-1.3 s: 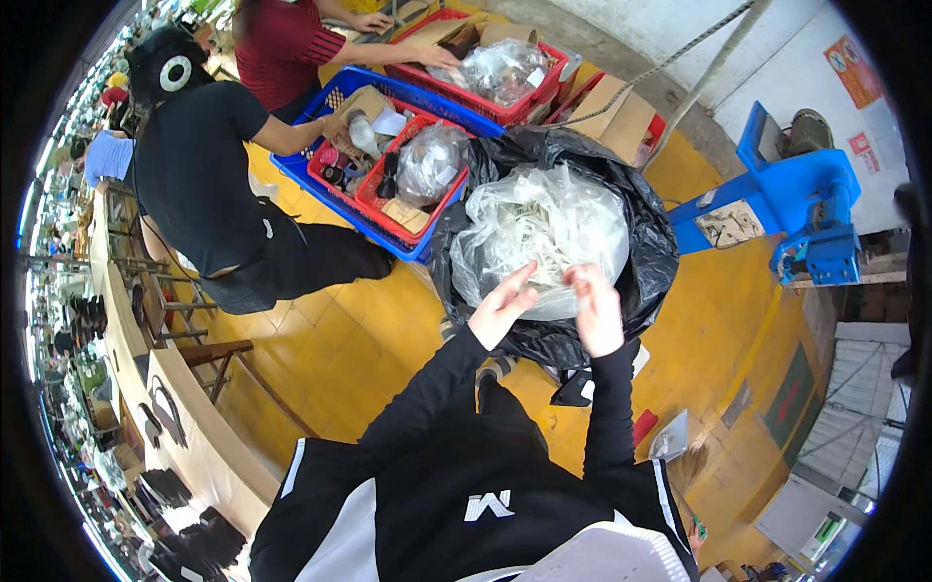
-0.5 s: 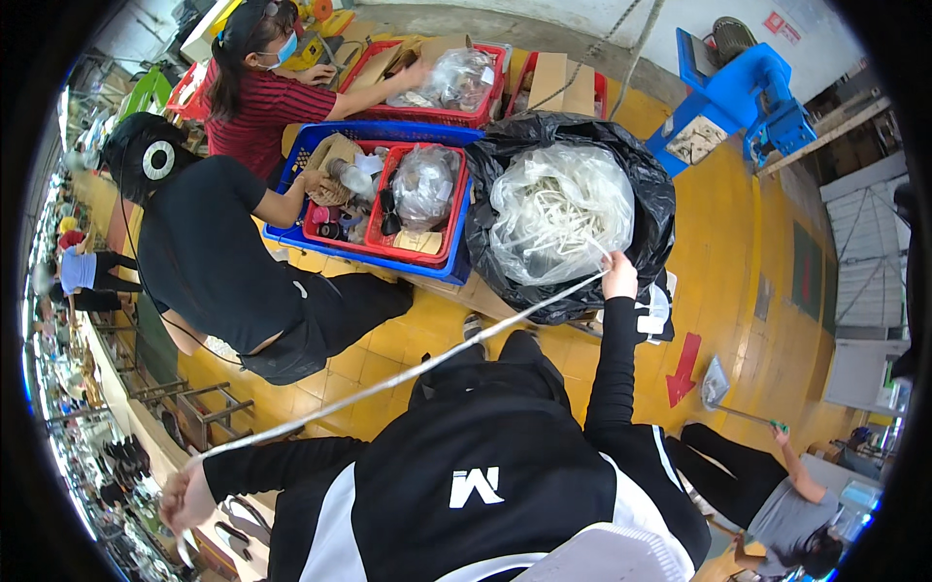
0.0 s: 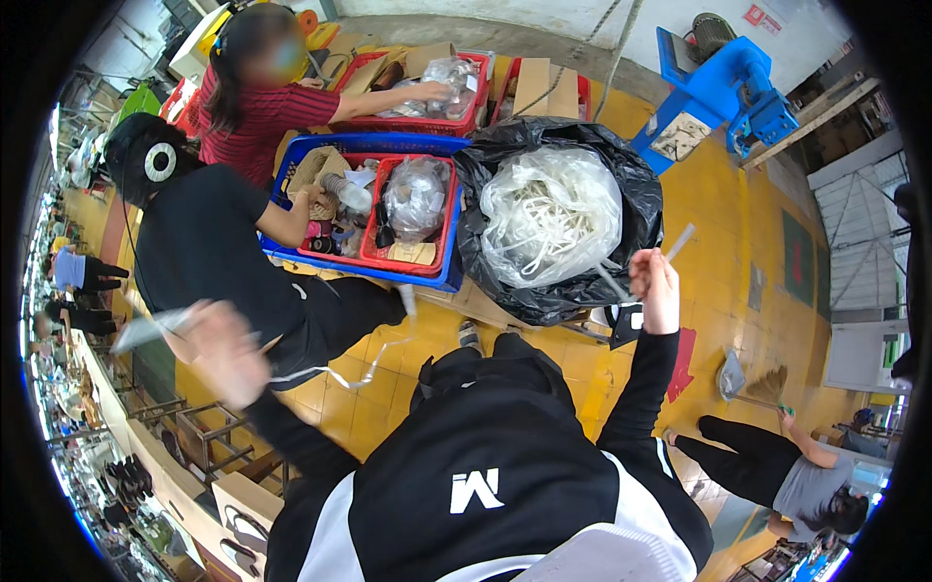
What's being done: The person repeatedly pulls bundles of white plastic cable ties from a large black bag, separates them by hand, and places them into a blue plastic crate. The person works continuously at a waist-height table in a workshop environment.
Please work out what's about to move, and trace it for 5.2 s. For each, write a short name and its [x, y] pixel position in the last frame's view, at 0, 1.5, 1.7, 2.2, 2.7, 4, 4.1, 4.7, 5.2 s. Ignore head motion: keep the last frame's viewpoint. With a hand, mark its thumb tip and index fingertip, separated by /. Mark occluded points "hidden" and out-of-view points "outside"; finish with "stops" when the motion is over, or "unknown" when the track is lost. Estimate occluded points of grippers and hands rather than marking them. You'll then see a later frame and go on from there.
bundle of white plastic strips: [269, 378] [306, 330] [435, 289] [409, 245] [406, 238] [453, 246] [462, 245] [454, 258] [470, 287]
left hand: [209, 335]/[212, 332] [218, 389]/[224, 380] [444, 284]/[456, 289] [376, 206]/[394, 209] [380, 194]/[393, 197] [430, 201]/[445, 215] [440, 192]/[454, 207] [394, 202]/[417, 226] [484, 275]/[494, 295]
right hand: [650, 251]/[629, 268] [554, 270]/[556, 256] [515, 264]/[516, 263] [557, 308]/[560, 310] [627, 372]/[627, 381] [547, 303]/[547, 308] [571, 322]/[574, 327] [596, 374]/[596, 364] [555, 206]/[559, 196]

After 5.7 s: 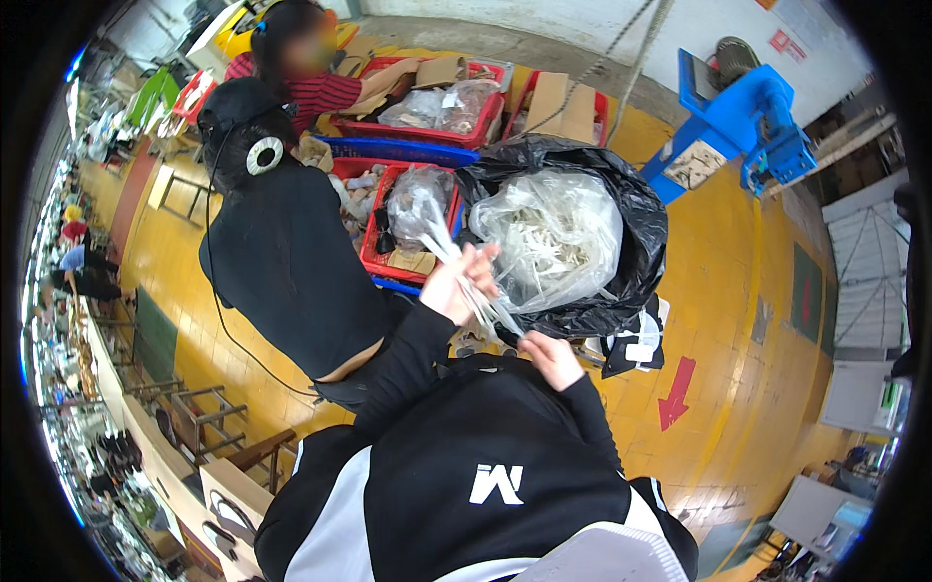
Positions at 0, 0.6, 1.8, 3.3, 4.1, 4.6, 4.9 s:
bundle of white plastic strips: [473, 294] [469, 231] [477, 288] [420, 320] [517, 332] [302, 384] [266, 442]
left hand: [467, 243]/[495, 251] [448, 176]/[460, 187] [502, 299]/[508, 317] [423, 296]/[432, 332] [522, 332]/[530, 322] [169, 463]/[189, 461] outside/[220, 568]
right hand: [526, 346]/[525, 348] [625, 434]/[625, 437] [498, 268]/[489, 243] [552, 263]/[554, 256] [538, 308]/[539, 320] [511, 268]/[499, 265] [503, 265]/[502, 267]

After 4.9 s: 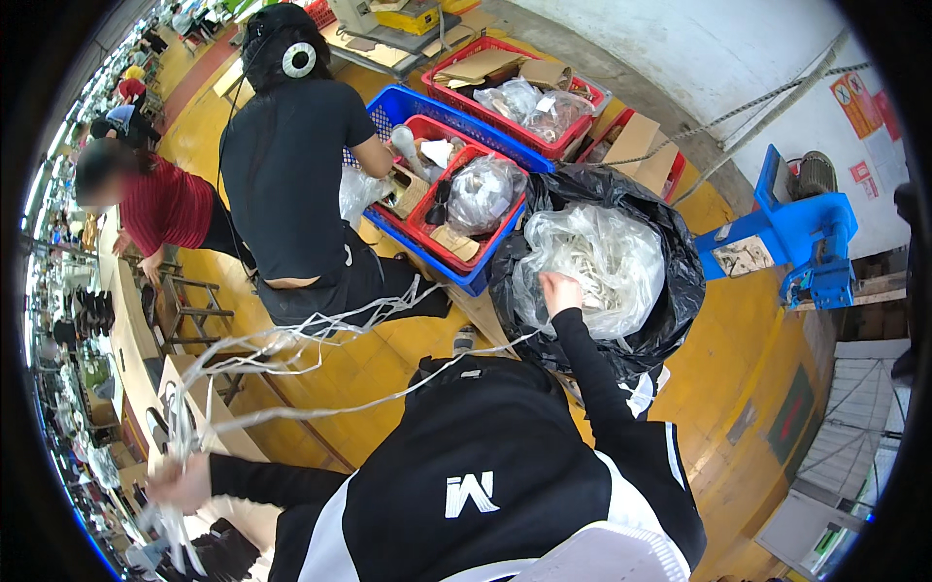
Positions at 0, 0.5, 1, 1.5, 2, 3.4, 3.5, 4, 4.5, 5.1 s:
bundle of white plastic strips: [255, 356] [555, 298] [482, 273] [270, 318] [330, 327] [336, 375] [337, 408] [269, 369] [498, 301] [425, 265]
left hand: [148, 480]/[154, 463] [578, 310]/[597, 303] [475, 233]/[477, 253] [103, 479]/[100, 468] [274, 326]/[303, 306] [91, 372]/[103, 375] [84, 419]/[94, 423] [81, 434]/[90, 436] [533, 295]/[551, 296] [357, 198]/[362, 219]
right hand: [545, 281]/[543, 283] [593, 311]/[574, 327] [546, 339]/[547, 352] [549, 356]/[550, 325] [573, 291]/[571, 283] [535, 364]/[528, 357] [550, 369]/[547, 362] [573, 279]/[584, 262] [581, 290]/[585, 274] [542, 377]/[537, 372]

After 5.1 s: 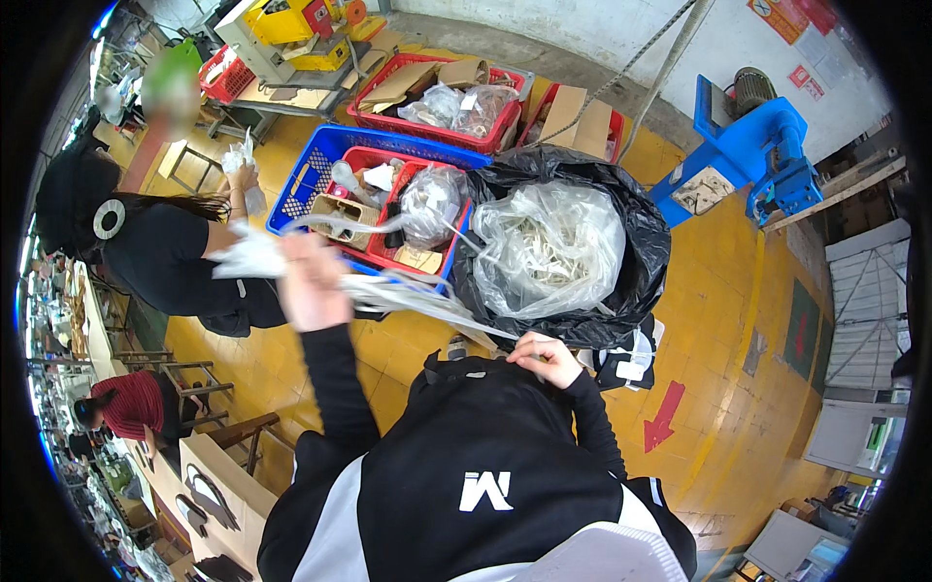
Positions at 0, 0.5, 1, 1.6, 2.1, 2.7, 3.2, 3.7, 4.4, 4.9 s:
bundle of white plastic strips: [371, 288] [380, 303] [440, 336] [435, 280] [382, 300] [456, 294] [416, 267] [393, 261] [397, 292] [456, 309]
left hand: [289, 246]/[299, 264] [390, 300]/[398, 309] [459, 339]/[461, 348] [431, 246]/[443, 263] [375, 279]/[392, 286] [478, 282]/[499, 282] [397, 222]/[413, 224] [357, 220]/[371, 219] [405, 272]/[411, 287] [475, 300]/[495, 304]
right hand: [523, 362]/[516, 359] [509, 294]/[495, 302] [558, 226]/[551, 253] [497, 352]/[504, 357] [539, 276]/[538, 260] [503, 289]/[496, 296] [548, 364]/[551, 375] [603, 407]/[607, 408] [542, 283]/[542, 269] [515, 286]/[508, 279]

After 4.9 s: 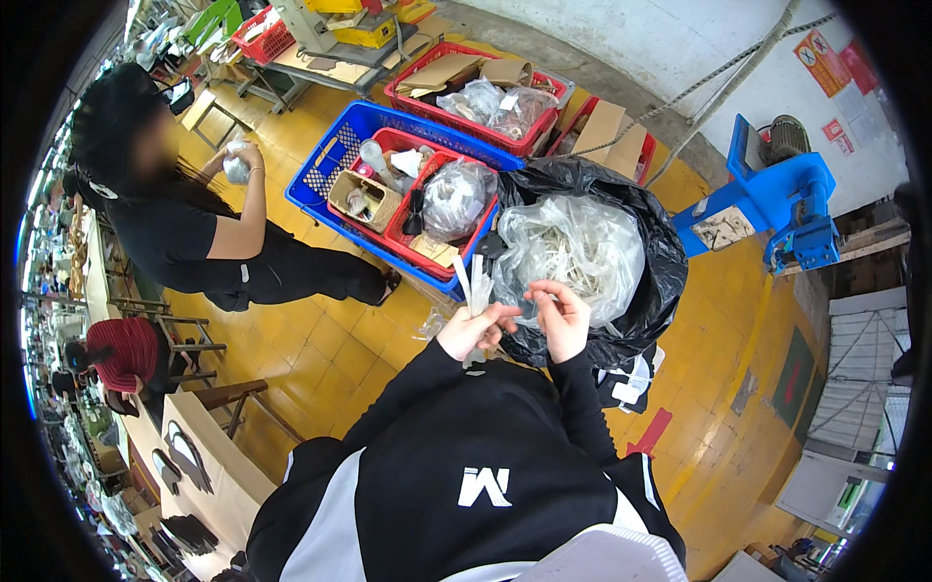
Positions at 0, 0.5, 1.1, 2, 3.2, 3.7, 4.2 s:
bundle of white plastic strips: [475, 308] [451, 271] [429, 260] [462, 313] [270, 395] [259, 417] [473, 285]
left hand: [496, 303]/[513, 310] [432, 214]/[445, 224] [398, 210]/[413, 216] [488, 316]/[498, 302] [151, 534]/[158, 535] [150, 526]/[151, 522] [487, 265]/[508, 271]
right hand: [539, 296]/[533, 288] [575, 390]/[573, 386] [595, 416]/[598, 416] [500, 319]/[494, 306] [551, 269]/[550, 264] [554, 263]/[558, 262] [522, 295]/[514, 291]

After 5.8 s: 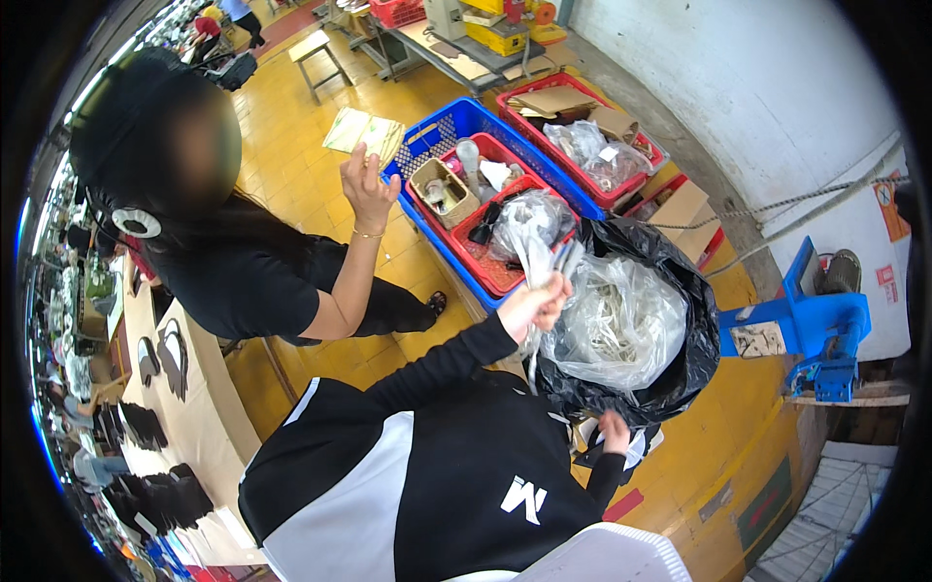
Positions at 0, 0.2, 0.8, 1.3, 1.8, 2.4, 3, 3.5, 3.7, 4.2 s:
bundle of white plastic strips: [539, 298] [539, 320] [491, 320] [525, 325] [526, 331] [502, 277] [520, 279] [505, 306] [488, 320] [506, 319]
left hand: [559, 278]/[564, 297] [562, 316]/[562, 334] [507, 317]/[516, 333] [548, 332]/[551, 350] [543, 339]/[556, 349] [499, 249]/[519, 264] [517, 243]/[531, 262] [526, 306]/[532, 325] [507, 318]/[515, 334] [526, 321]/[546, 334]
right hand: [607, 418]/[606, 413] [604, 355]/[614, 334] [613, 356]/[618, 351] [605, 362]/[611, 363] [638, 329]/[623, 333] [574, 398]/[578, 407] [592, 451]/[588, 460] [619, 345]/[626, 330] [604, 350]/[606, 343] [634, 313]/[634, 301]

